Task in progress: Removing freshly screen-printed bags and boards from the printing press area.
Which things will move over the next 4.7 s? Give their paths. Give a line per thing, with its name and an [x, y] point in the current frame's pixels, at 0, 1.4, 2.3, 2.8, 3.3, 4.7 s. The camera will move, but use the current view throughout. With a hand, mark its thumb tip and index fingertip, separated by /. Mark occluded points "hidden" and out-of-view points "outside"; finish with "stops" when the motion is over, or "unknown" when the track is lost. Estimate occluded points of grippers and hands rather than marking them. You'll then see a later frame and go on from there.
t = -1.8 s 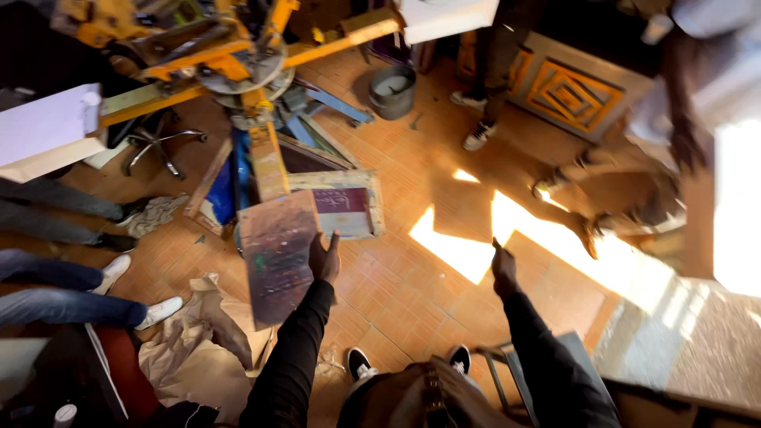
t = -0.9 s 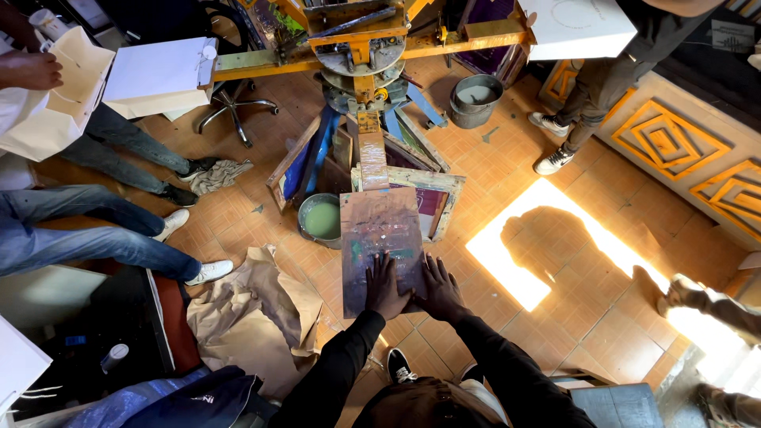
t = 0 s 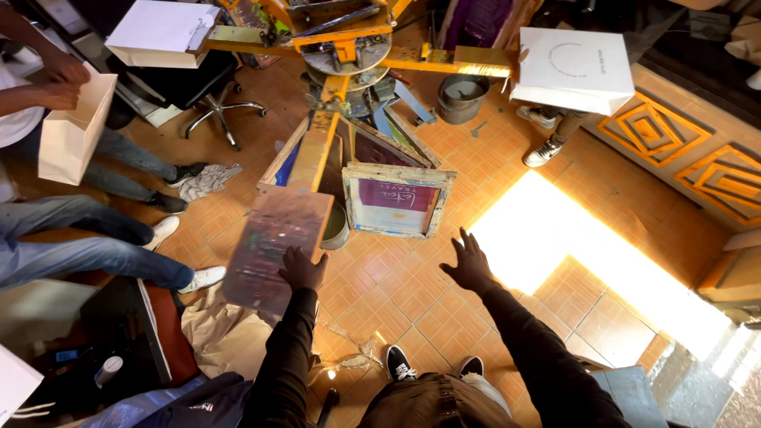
ink-stained platen board: [278, 250] [208, 98] hidden hidden hidden hidden
yellow rotary screen-printing press: [345, 48] [382, 66] [338, 79] [334, 53] [344, 78] [340, 69]
white paper bag with arched text: [573, 69] [437, 228] [391, 255] stops
left hand: [330, 254]/[301, 247] [419, 239]/[386, 237] [340, 254]/[332, 245] [365, 228]/[352, 213] [375, 210]/[369, 207] [344, 227]/[328, 216]
right hand: [438, 266]/[451, 239] [481, 226]/[490, 206] [420, 237]/[427, 241] [409, 224]/[412, 205] [392, 215]/[394, 196] [410, 210]/[422, 192]

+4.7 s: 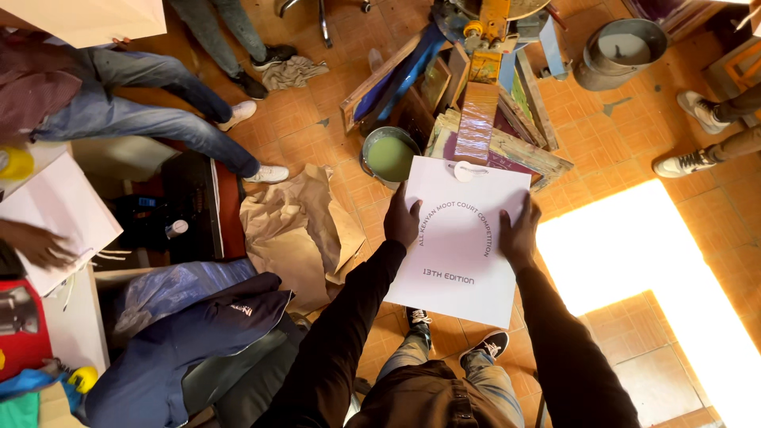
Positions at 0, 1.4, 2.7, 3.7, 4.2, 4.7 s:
yellow rotary screen-printing press: [497, 14] [533, 36] outside outside [524, 0] hidden
white paper bag with arched text: [459, 240] [458, 237] [446, 235] [380, 223] [292, 172] [292, 172]
white paper bag with arched text: outside outside outside outside outside [648, 234]
left hand: [421, 201]/[408, 182] [434, 295]/[414, 268] [416, 284]/[403, 249] [413, 279]/[395, 248] [450, 290]/[438, 253] [542, 301]/[528, 261]
right hand: [503, 210]/[524, 193] [487, 292]/[489, 260] [462, 295]/[479, 264] [473, 301]/[494, 274] [529, 315]/[562, 296] [592, 309]/[620, 288]

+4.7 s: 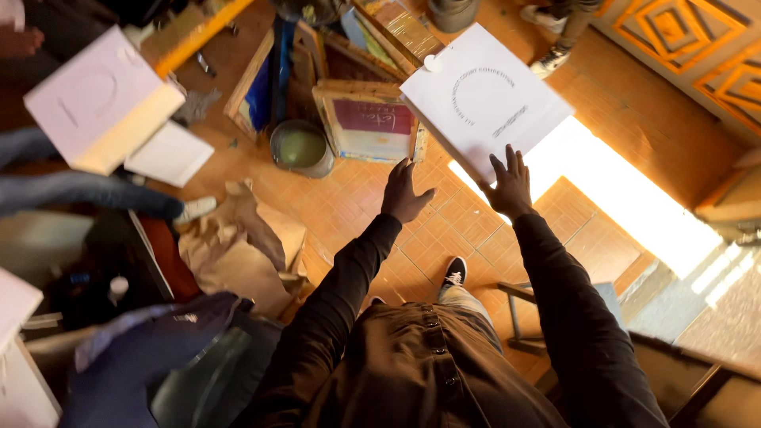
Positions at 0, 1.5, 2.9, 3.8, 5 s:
white paper bag with arched text: [487, 102] [249, 112] [243, 96] [244, 100] [234, 108]
left hand: [434, 194]/[413, 168] [311, 135]/[291, 117] [320, 120]/[310, 111] [311, 101]/[310, 100] [303, 181]/[301, 181]
right hand: [477, 184]/[492, 158] [372, 139]/[384, 122] [373, 104]/[372, 94] [369, 128]/[379, 110] [387, 166]/[394, 171]

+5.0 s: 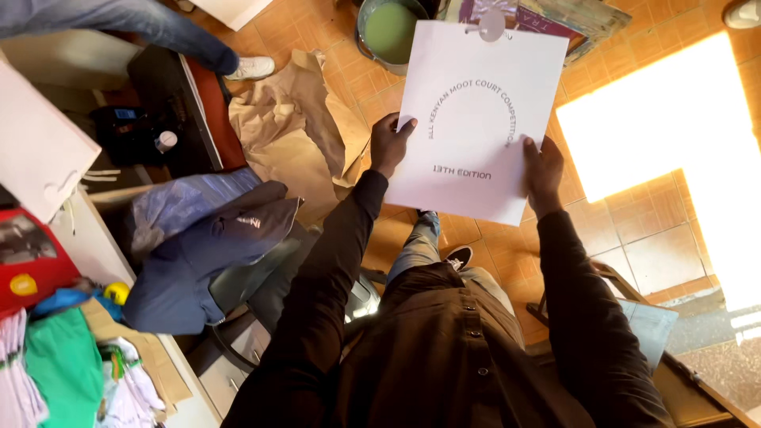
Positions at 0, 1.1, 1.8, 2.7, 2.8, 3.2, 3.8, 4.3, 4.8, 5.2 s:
white paper bag with arched text: [476, 119] [509, 235] [507, 230] [500, 153] [501, 144] [496, 140] [503, 213] [454, 213] [326, 18] [326, 18]
left hand: [419, 120]/[414, 116] [426, 194]/[401, 153] [435, 191]/[409, 157] [495, 76]/[492, 49] [489, 62]/[489, 33] [461, 43]/[462, 21] [461, 175]/[452, 138] [462, 189]/[432, 146] [484, 120]/[476, 134] [577, 118]/[582, 78]
right hand: [530, 136]/[531, 139] [506, 212]/[558, 175] [501, 211]/[542, 180] [503, 102]/[515, 68] [505, 92]/[513, 60] [513, 93]/[522, 58] [501, 185]/[528, 148] [491, 207]/[516, 170] [563, 154]/[586, 128] [653, 139]/[700, 121]

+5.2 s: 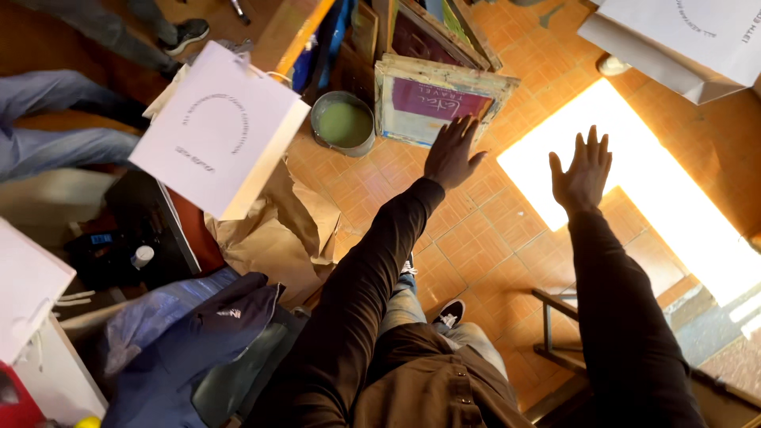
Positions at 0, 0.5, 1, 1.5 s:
white paper bag with arched text: [680, 38] [660, 94] [622, 151] [500, 169]
left hand: [484, 152]/[476, 122] [542, 186]/[536, 150] [518, 203]/[500, 170] [437, 201]/[410, 175]
right hand: [549, 156]/[577, 135] [585, 180]/[616, 159] [516, 232]/[530, 197] [471, 227]/[478, 190]

